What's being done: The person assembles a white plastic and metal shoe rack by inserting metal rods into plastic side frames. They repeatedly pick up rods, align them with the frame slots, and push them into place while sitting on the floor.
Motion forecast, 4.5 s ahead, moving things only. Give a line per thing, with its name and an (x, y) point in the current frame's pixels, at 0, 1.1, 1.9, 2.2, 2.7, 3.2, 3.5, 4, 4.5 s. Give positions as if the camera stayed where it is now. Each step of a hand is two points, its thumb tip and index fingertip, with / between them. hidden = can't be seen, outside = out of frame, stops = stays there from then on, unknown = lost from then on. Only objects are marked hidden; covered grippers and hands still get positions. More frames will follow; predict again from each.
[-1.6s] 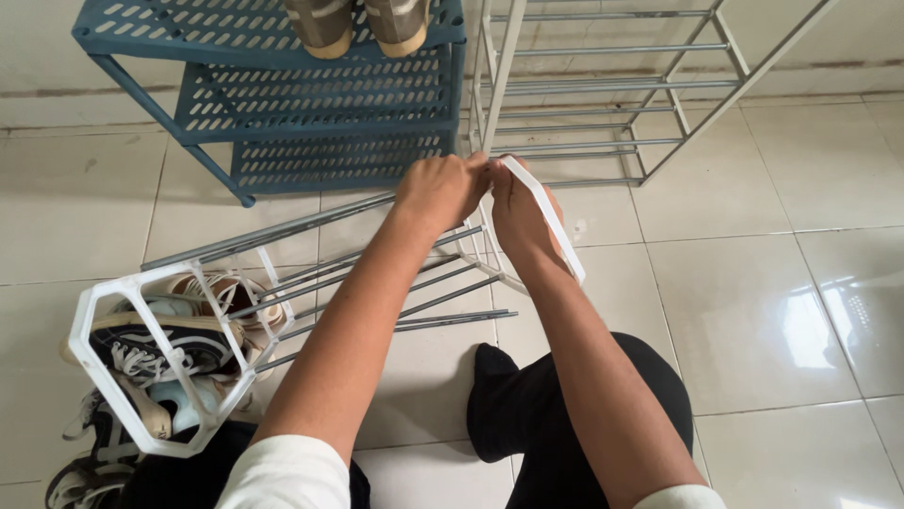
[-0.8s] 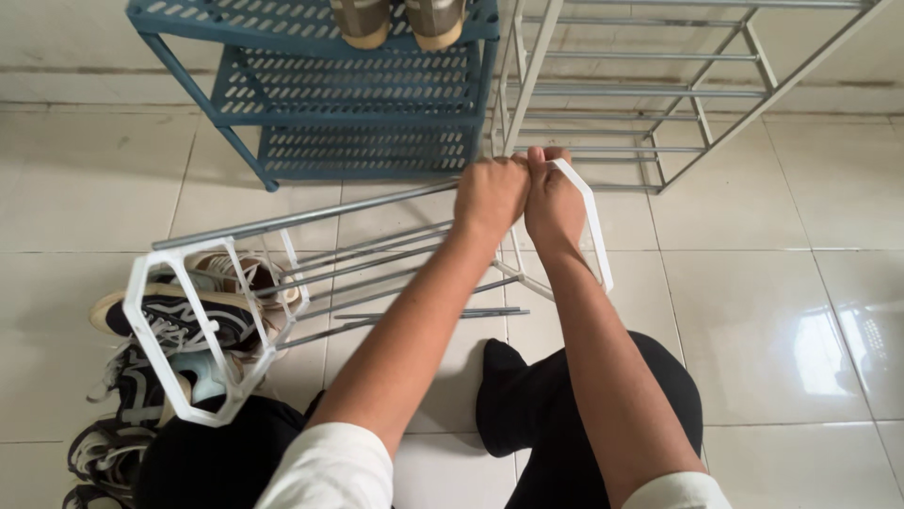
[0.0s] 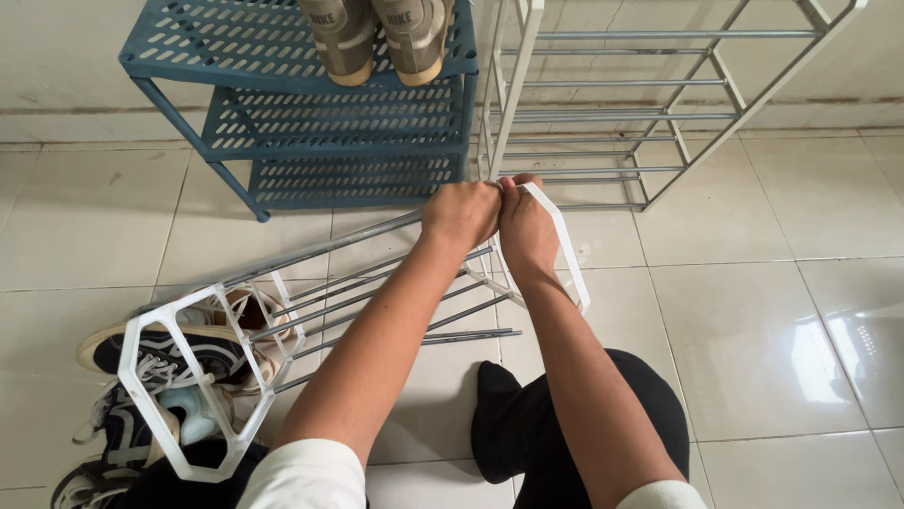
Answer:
white plastic and metal shoe rack: (367, 297) (407, 274) (403, 239) (371, 242) stops
gray metal rod: (328, 245) (361, 267) (259, 353) (31, 480) (166, 379) (294, 357) (375, 335) (388, 338) (394, 328)
left hand: (491, 198)/(481, 211) (438, 232)/(434, 215) (368, 281)/(381, 264) (343, 291)/(327, 281) (165, 259)/(135, 233) (262, 321)/(245, 329) (312, 354)/(299, 349) (317, 353)/(317, 345) (349, 367)/(329, 337)
right hand: (511, 179)/(516, 187) (537, 160)/(580, 141) (480, 207)/(484, 181) (399, 273)/(399, 208) (398, 260)/(411, 256) (427, 294)/(444, 290) (451, 306)/(465, 297) (468, 322)/(472, 317) (464, 327)/(473, 319)

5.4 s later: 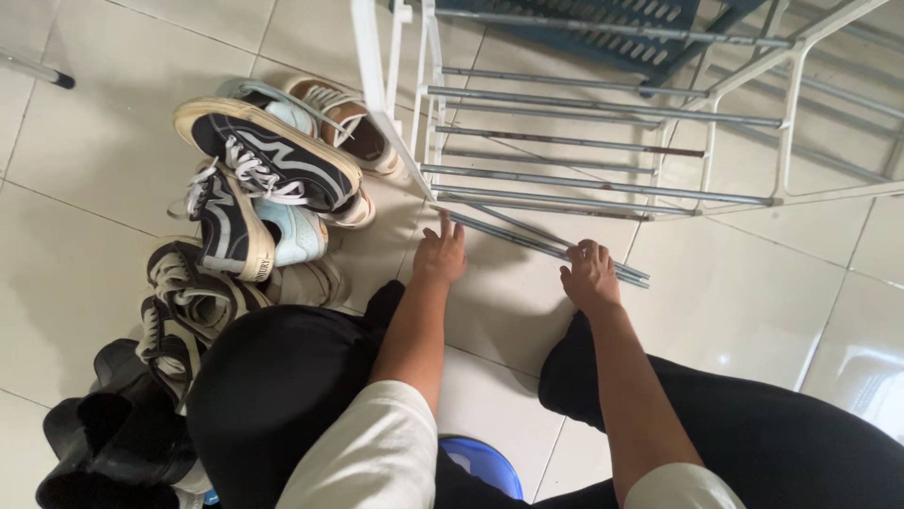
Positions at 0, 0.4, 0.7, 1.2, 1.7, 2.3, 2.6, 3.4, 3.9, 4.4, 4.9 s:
white plastic and metal shoe rack: (586, 127) (586, 127) (586, 127) (591, 159) (597, 131) (621, 130) (631, 148) (614, 176) (621, 175) (635, 187) (631, 191)
gray metal rod: (544, 243) (529, 300) stops
gray metal rod: (596, 184) (596, 184) (596, 184) (592, 218) (597, 190) (616, 185) (607, 208) (604, 220) (630, 213) (642, 225) (635, 222)
left hand: (462, 257)/(457, 221) (441, 207)/(416, 201) (415, 159)/(405, 142) (409, 194)/(381, 147) (426, 188)/(415, 151) (436, 172)/(426, 144) (439, 165)/(428, 142) (422, 178)/(415, 154) (447, 184)/(436, 154) (453, 177)/(435, 151) (455, 179)/(436, 147)
right hand: (562, 270)/(570, 250) (534, 233)/(548, 225) (646, 181)/(665, 144) (586, 212)/(608, 168) (462, 219)/(456, 170) (452, 179)/(461, 165) (446, 174)/(464, 165) (453, 189)/(475, 174) (471, 185)/(495, 190) (476, 181)/(471, 158) (480, 179)/(481, 167)

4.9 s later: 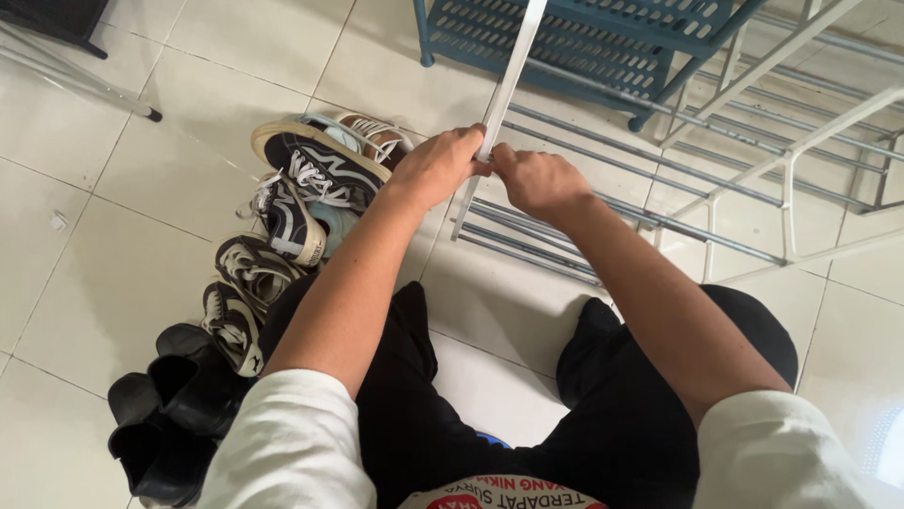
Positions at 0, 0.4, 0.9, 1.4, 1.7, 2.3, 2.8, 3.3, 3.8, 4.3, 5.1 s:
white plastic and metal shoe rack: (629, 184) (632, 199) (628, 200) (633, 195) (631, 202) (627, 197) (610, 185) (606, 152) (603, 153) (603, 163) (573, 172)
gray metal rod: (633, 213) (633, 227) (630, 230) (636, 216) (632, 221) (620, 225) (599, 204) (600, 177) (603, 179) (588, 198) (570, 211)
left hand: (489, 170)/(475, 145) (486, 170)/(482, 141) (494, 170)/(488, 126) (491, 162)/(484, 125) (496, 166)/(484, 129) (482, 152)/(476, 121) (469, 139)/(462, 115) (460, 133)/(455, 111) (465, 149)/(445, 126) (459, 179)/(442, 156) (462, 236)/(438, 207)
right hand: (507, 173)/(508, 164) (500, 161)/(511, 180) (497, 167)/(504, 167) (494, 166)/(504, 162) (498, 156)/(498, 164) (491, 164)/(499, 155) (551, 195)/(578, 209) (573, 182)/(576, 170) (666, 208)/(683, 194) (775, 227)/(797, 221) (724, 224)/(741, 215)

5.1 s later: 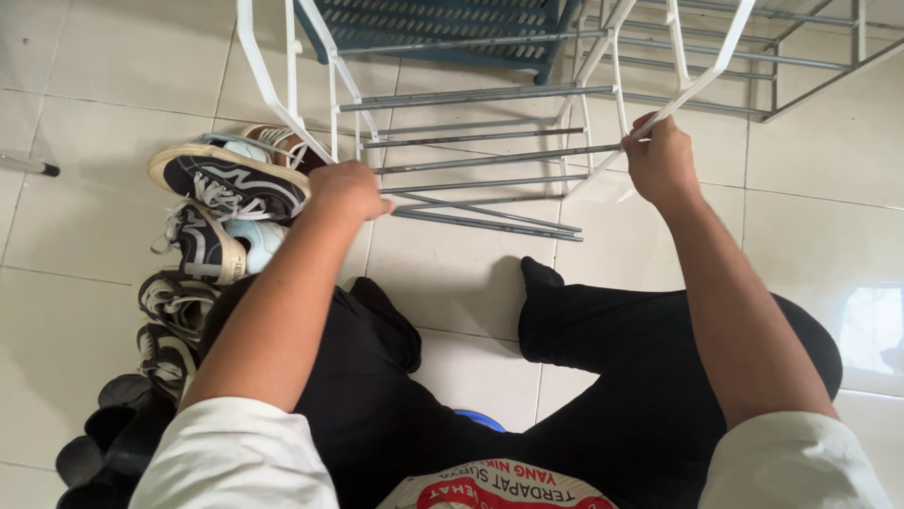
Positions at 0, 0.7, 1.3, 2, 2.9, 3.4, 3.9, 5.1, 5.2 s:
white plastic and metal shoe rack: (480, 120) (463, 107) (465, 112) (459, 113) (457, 111) (458, 110) (457, 105) stops
gray metal rod: (487, 160) (456, 157) (452, 162) (444, 162) (442, 162) (443, 163) (439, 156) (403, 175) (407, 179)
left hand: (391, 209)/(362, 187) (562, 167)/(581, 137) (601, 151)/(574, 157) (585, 153)/(573, 148) (591, 145)/(569, 152) (584, 151)/(565, 151) (583, 145)/(558, 145) (513, 162)/(507, 148) (511, 171)/(508, 154)
right hand: (630, 138)/(643, 126) (605, 144)/(615, 127) (604, 132)/(612, 140) (601, 126)/(611, 129) (593, 126)/(607, 124) (590, 125)/(603, 125) (592, 122)/(611, 102) (614, 108)/(631, 82) (593, 131)/(604, 103)

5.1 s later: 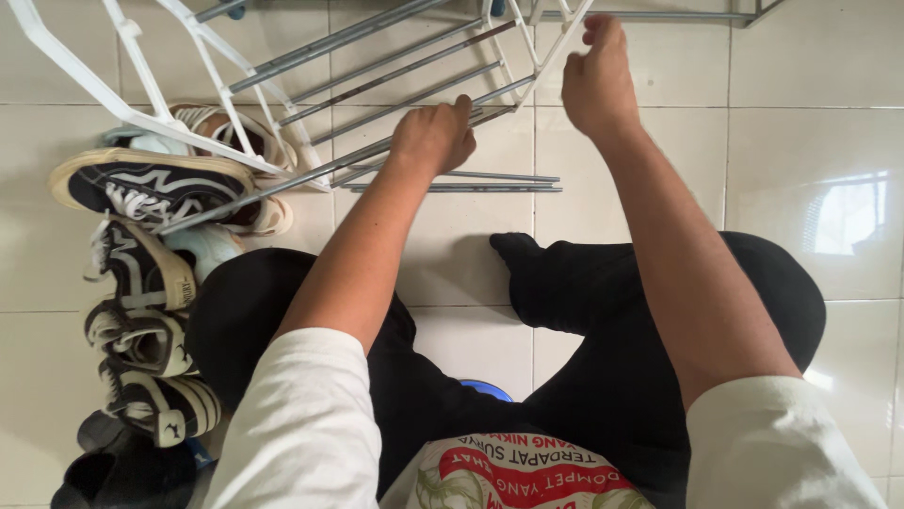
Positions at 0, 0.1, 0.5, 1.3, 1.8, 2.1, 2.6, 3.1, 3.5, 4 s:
gray metal rod: (339, 164) (343, 169) (407, 173) (486, 169) (469, 177) (489, 164) (481, 171) (438, 191) stops
left hand: (463, 133)/(455, 116) (462, 143)/(456, 123) (464, 166)/(447, 121) (420, 187)/(389, 164) (348, 198)/(343, 182) (355, 220)/(333, 186) (357, 208)/(334, 168) (352, 201)/(321, 163) (323, 173)/(290, 157) (282, 132)/(197, 94)
right hand: (571, 55)/(588, 20) (549, 85)/(559, 50) (490, 153)/(474, 138) (569, 141)/(572, 120) (530, 176)/(520, 167) (530, 171)/(523, 162) (507, 174)/(501, 168) (465, 168)/(462, 154) (462, 26)/outside (482, 59)/(472, 55)

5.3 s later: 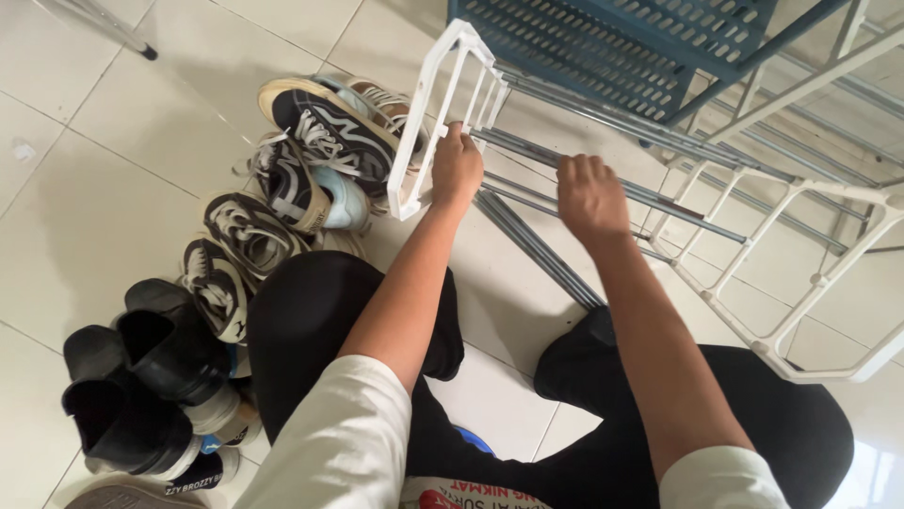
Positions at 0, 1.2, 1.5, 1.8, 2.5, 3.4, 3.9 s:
left hand: (465, 131)/(466, 125) (478, 118)/(484, 127) (474, 118)/(479, 124) (479, 119)/(479, 124) (481, 118)/(483, 116) (485, 116)/(488, 123) (484, 130)/(481, 126)
right hand: (561, 177)/(565, 166) (496, 146)/(499, 140) (490, 147)/(489, 132) (479, 127)/(483, 138) (485, 136)/(492, 134) (494, 161)/(498, 158) (611, 199)/(639, 182)

